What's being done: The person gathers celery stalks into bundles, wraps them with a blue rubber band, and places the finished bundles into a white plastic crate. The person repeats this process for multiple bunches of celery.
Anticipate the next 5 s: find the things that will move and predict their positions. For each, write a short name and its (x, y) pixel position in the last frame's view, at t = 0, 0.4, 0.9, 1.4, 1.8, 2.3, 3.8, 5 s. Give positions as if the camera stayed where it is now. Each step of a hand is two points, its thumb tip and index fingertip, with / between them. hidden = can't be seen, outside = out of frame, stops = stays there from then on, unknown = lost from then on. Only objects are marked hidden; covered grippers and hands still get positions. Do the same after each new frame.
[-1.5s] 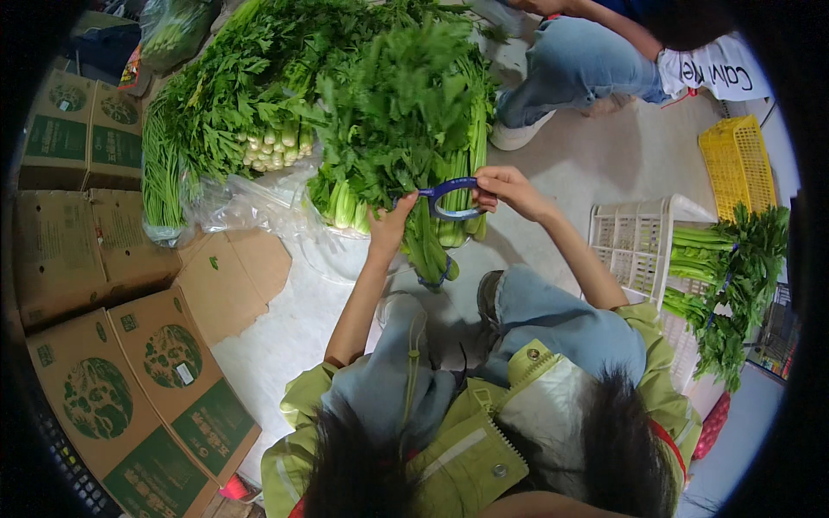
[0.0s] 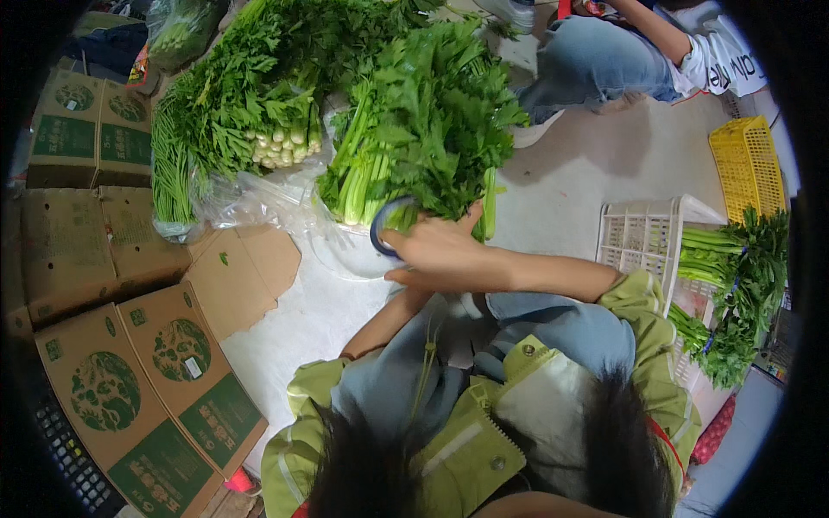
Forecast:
blue tape roll: (394, 227) (506, 174) (444, 188) (367, 209) (462, 187) (459, 194) (511, 204) (523, 207)
leafy celery bundle: (438, 175) (437, 171) (442, 190) (428, 176) (418, 178) (428, 183) (335, 255) (731, 264)
left hand: (468, 220)/(459, 205) (448, 210)/(440, 195) (449, 221)/(460, 204) (465, 199)/(445, 196) (439, 193)/(424, 176) (442, 195)/(434, 183) (349, 332)/(344, 312) (573, 250)/(580, 239)
right hand: (398, 279)/(399, 250) (502, 181)/(506, 178) (459, 192)/(441, 182) (375, 249)/(357, 217) (458, 215)/(480, 200) (452, 199)/(453, 191) (504, 227)/(506, 215) (715, 221)/(715, 245)

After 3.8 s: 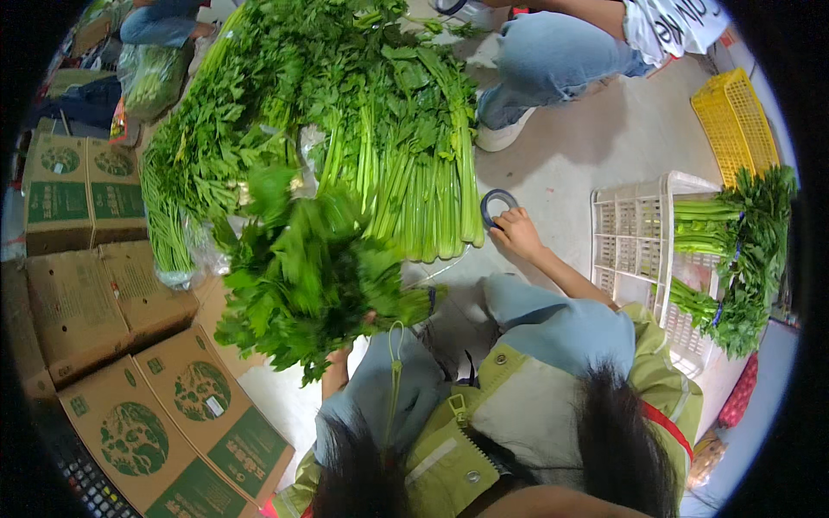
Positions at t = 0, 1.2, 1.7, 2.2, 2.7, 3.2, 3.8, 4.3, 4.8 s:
leafy celery bundle: (330, 287) (728, 232) (723, 227) stops
leafy celery bundle: (716, 313) (716, 313) (711, 312) (716, 258) (730, 245) (725, 255) stops
left hand: (354, 359)/(348, 340) (554, 259)/(561, 246) (539, 258)/(542, 248) (533, 265)/(537, 258) (505, 269)/(510, 262) (396, 234)/(377, 207) (412, 234)/(394, 216) (383, 227)/(374, 218) (416, 229)/(398, 223)
right hand: (493, 233)/(494, 221) (708, 190)/(712, 213) (691, 306)/(696, 326) (706, 248)/(714, 266) (692, 243)/(714, 243) (452, 204)/(472, 173) (444, 199)/(443, 168) (460, 201)/(463, 177) (446, 235)/(447, 216)

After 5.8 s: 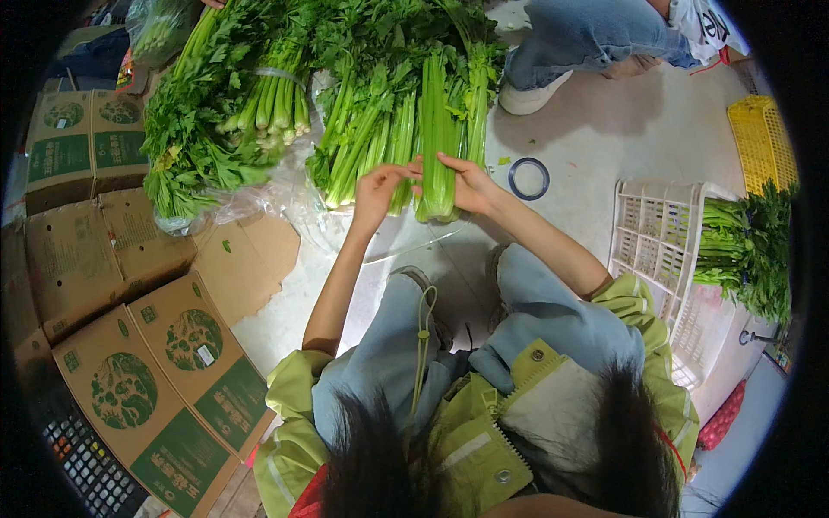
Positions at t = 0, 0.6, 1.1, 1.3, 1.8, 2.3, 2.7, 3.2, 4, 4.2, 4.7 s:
bunch of celery stalks: (438, 117) (456, 104) (441, 100) (433, 110) (433, 116) (400, 91) (410, 119) (409, 114) (421, 117) (425, 118) (388, 99)
left hand: (393, 166)/(383, 150) (330, 170)/(346, 161) (368, 164)/(395, 154) (423, 170)/(422, 162) (427, 170)/(455, 170) (411, 189)/(439, 154) (409, 198)/(427, 186) (392, 187)/(421, 190) (422, 186)/(447, 186) (444, 198)/(444, 186) (410, 185)/(442, 168)
right hand: (440, 151)/(417, 158) (475, 134)/(452, 152) (460, 136)/(433, 155) (446, 146)/(420, 163) (438, 141)/(437, 138) (374, 67)/(377, 73) (458, 128)/(487, 99) (472, 144)/(489, 127) (411, 157)/(432, 111) (411, 153)/(440, 106) (375, 128)/(402, 63)

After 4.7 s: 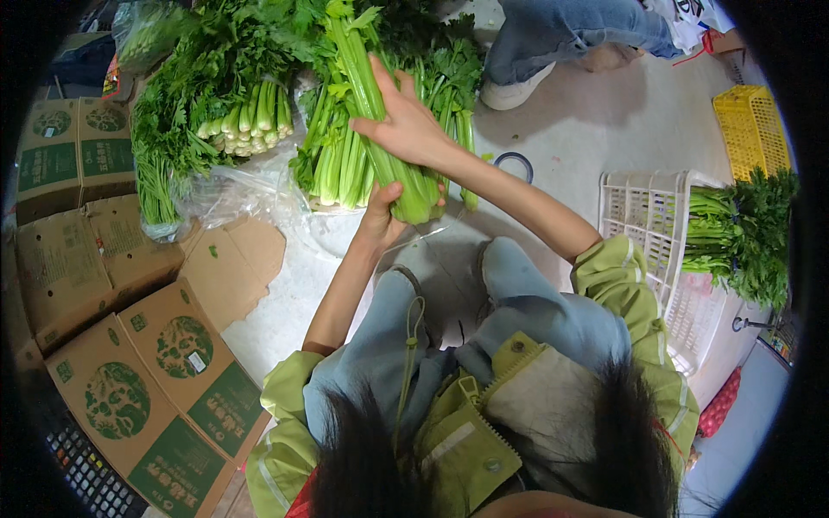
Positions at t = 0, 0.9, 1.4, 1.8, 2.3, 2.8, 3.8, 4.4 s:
bunch of celery stalks: (369, 97) (392, 117) (398, 113) (394, 113) (396, 118) (397, 116) (392, 135) (384, 121)
left hand: (392, 182)/(424, 165) (424, 185)/(432, 174) (417, 183)/(428, 163) (394, 186)/(426, 179) (381, 183)/(403, 179) (397, 186)/(408, 177) (398, 206)/(417, 196) (381, 191)/(400, 183)
right hand: (356, 126)/(383, 62) (382, 142)/(411, 107) (398, 105)/(381, 117) (388, 118)/(390, 119) (399, 230)/(385, 170) (415, 145)/(421, 113) (371, 146)/(386, 110) (396, 246)/(385, 179)

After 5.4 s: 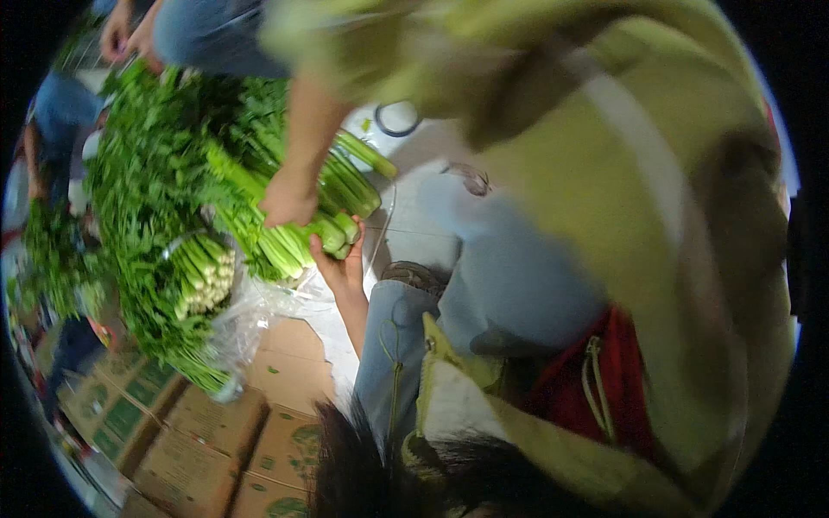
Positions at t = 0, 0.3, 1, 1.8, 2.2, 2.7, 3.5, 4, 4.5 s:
blue tape roll: (398, 117) (398, 117) (380, 133) (339, 165) (371, 185) (383, 217) (368, 215) (368, 219) (360, 215)
bunch of celery stalks: (266, 192) (254, 189) (262, 187) (249, 198) (251, 192) (258, 183) (256, 194) (260, 196) (265, 193)
left hand: (331, 238)/(323, 217) (307, 243)/(320, 221) (315, 237)/(336, 207) (293, 249)/(320, 207) (298, 238)/(319, 198) (303, 227)/(329, 197) (296, 243)/(321, 206) (296, 244)/(324, 208) (302, 239)/(322, 205)
right hand: (303, 224)/(292, 219) (313, 216)/(302, 210) (380, 133)/(382, 130) (342, 162)/(337, 171) (358, 190)/(364, 186) (361, 190)/(366, 202) (350, 209)/(362, 216) (355, 205)/(367, 215) (354, 187)/(351, 181)

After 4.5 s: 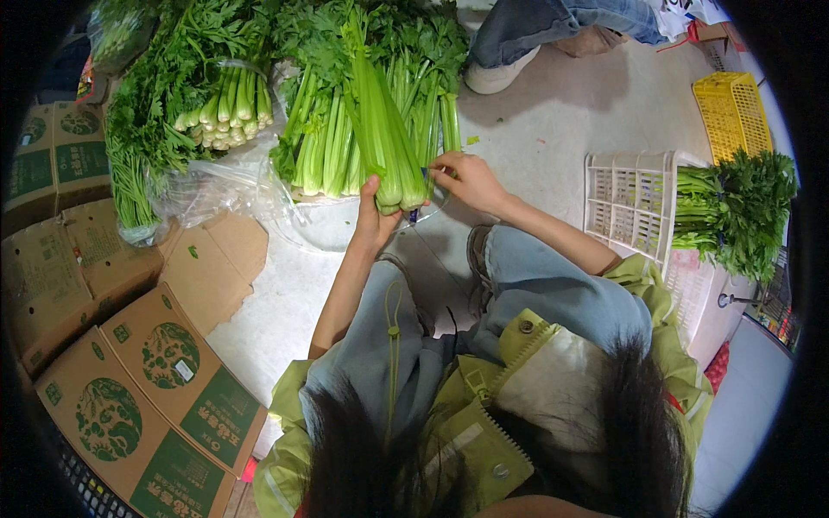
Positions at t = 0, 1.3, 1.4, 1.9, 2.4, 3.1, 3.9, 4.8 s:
blue tape roll: (420, 197) (428, 197) (434, 190) (446, 164) (468, 152) (445, 171) (446, 177) (427, 152)
bunch of celery stalks: (376, 106) (377, 105) (377, 104) (394, 102) (404, 95) (400, 103) (375, 101) (376, 108)
left hand: (369, 170)/(401, 161) (379, 175)/(401, 167) (383, 176)/(402, 169) (422, 182)/(414, 170) (440, 178)/(428, 164) (425, 171)/(417, 166) (397, 185)/(417, 182) (387, 176)/(421, 172)
right hand: (437, 173)/(436, 166) (454, 161)/(449, 169) (460, 157)/(455, 167) (458, 152)/(451, 157) (445, 169)/(446, 166) (453, 157)/(445, 145) (365, 110)/(377, 66) (445, 127)/(453, 139)

